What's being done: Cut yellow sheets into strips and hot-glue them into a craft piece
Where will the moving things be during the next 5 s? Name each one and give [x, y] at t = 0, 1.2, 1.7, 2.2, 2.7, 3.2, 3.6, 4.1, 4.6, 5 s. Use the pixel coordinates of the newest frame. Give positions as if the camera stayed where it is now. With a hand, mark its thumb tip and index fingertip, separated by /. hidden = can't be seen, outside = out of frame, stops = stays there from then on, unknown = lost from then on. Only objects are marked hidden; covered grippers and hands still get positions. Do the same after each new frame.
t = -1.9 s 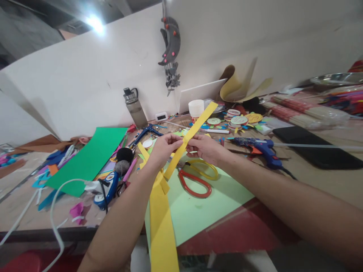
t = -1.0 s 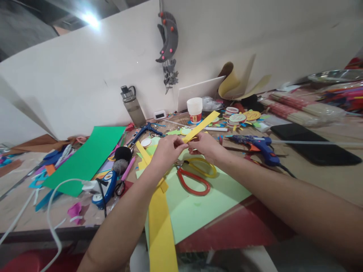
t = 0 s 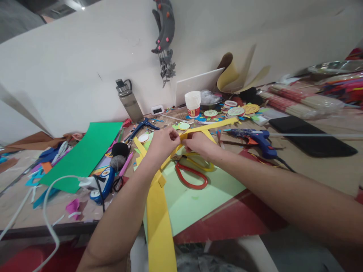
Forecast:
narrow yellow strip: [183, 137] [175, 134] [175, 138] [176, 137] [173, 141] [172, 139] [174, 139] stops
blue hot glue gun: [259, 138] [259, 138] [256, 137] [236, 119] [194, 130] [190, 136] [191, 138] stops
left hand: [178, 139]/[180, 139] [167, 139]/[166, 137] [169, 143]/[168, 144] [169, 141]/[168, 142] [167, 141]/[167, 142] [168, 141]/[167, 143] [169, 143]/[169, 142] stops
right hand: [181, 144]/[182, 143] [203, 132]/[202, 133] [252, 146]/[260, 145] [230, 135]/[234, 130] [193, 137]/[193, 127] [193, 143]/[194, 139] [195, 144]/[194, 137] [196, 146]/[195, 141] [196, 146]/[198, 145] [198, 145]/[201, 144]

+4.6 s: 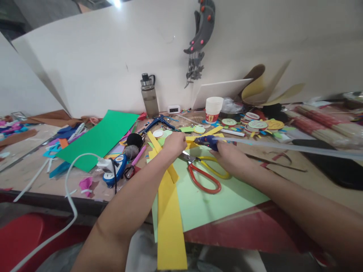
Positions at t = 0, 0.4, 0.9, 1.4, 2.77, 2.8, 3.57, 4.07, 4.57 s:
narrow yellow strip: [190, 139] [191, 139] [191, 139] [190, 140] [191, 139] [190, 139] [178, 140] [178, 140] [190, 138]
blue hot glue gun: [210, 142] [211, 141] [208, 142] [207, 141] [211, 141] [211, 141] [218, 150] [220, 145] [212, 140]
left hand: [182, 143]/[184, 143] [183, 142]/[184, 142] [184, 143]/[186, 146] [185, 144]/[186, 145] [185, 148]/[185, 148] [185, 148]/[185, 148] [244, 132]/[246, 126] [240, 131]/[239, 131] [189, 146]/[184, 147]
right hand: [211, 149]/[213, 149] [213, 148]/[216, 148] [209, 147]/[212, 147] [209, 147]/[212, 144] stops

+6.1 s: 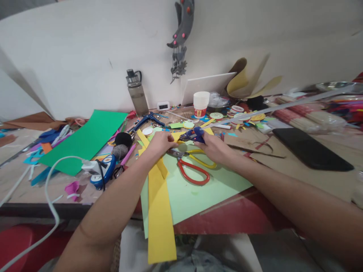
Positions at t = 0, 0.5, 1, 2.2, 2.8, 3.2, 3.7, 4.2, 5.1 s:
blue hot glue gun: [195, 134] [194, 135] [193, 135] [201, 130] [203, 131] [204, 130] [264, 136] [263, 140] [262, 147]
right hand: [196, 141]/[197, 138] [195, 141]/[197, 138] [194, 142]/[195, 143] [201, 136]/[204, 133] [202, 138]/[206, 136] [203, 136]/[204, 139] [257, 138]/[262, 146] unknown

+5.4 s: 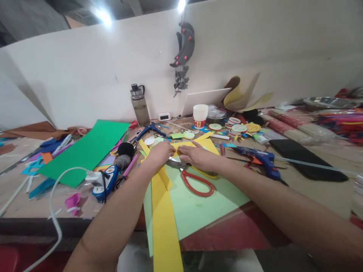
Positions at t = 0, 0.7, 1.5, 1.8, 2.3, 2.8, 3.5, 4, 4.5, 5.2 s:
narrow yellow strip: [179, 147] [178, 146] [179, 147] [178, 147] [174, 131] [157, 126] [192, 118] [209, 126] [194, 131] [196, 130]
left hand: [173, 153]/[176, 152] [173, 153]/[175, 153] [173, 151]/[176, 147] [177, 145]/[178, 143] [173, 131]/[174, 131] [149, 115]/[151, 117] [199, 107]/[199, 102] [234, 107]/[231, 91] [207, 112]/[202, 109] [213, 115]/[207, 112]
right hand: [181, 157]/[177, 154] [182, 154]/[179, 152] [183, 153]/[179, 153] [184, 148]/[178, 139] [181, 138]/[180, 145] [172, 148]/[172, 157] [200, 115]/[194, 112] [225, 100]/[221, 105] [209, 113]/[205, 116] [213, 110]/[211, 116]

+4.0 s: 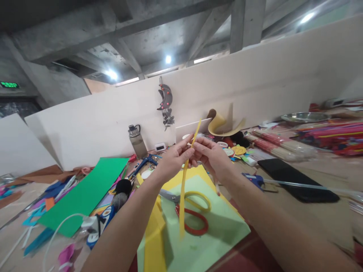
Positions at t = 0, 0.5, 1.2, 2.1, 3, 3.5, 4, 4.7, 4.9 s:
narrow yellow strip: [186, 165] [177, 169] [178, 169] [178, 169] [181, 170] [178, 170] [187, 170] [186, 170] [193, 170]
left hand: [198, 150]/[199, 134] [183, 153]/[182, 149] [187, 156]/[185, 151] [184, 159]/[183, 161] [187, 163]/[183, 163] [183, 161]/[182, 169] [188, 173]/[188, 179] [190, 172]/[190, 177] [194, 179]/[195, 184]
right hand: [193, 144]/[193, 146] [185, 153]/[185, 155] [187, 151]/[188, 155] [185, 160]/[186, 160] [187, 165]/[187, 163] [188, 158]/[189, 159] [197, 149]/[198, 148] [196, 151]/[195, 150] [203, 145]/[204, 144]

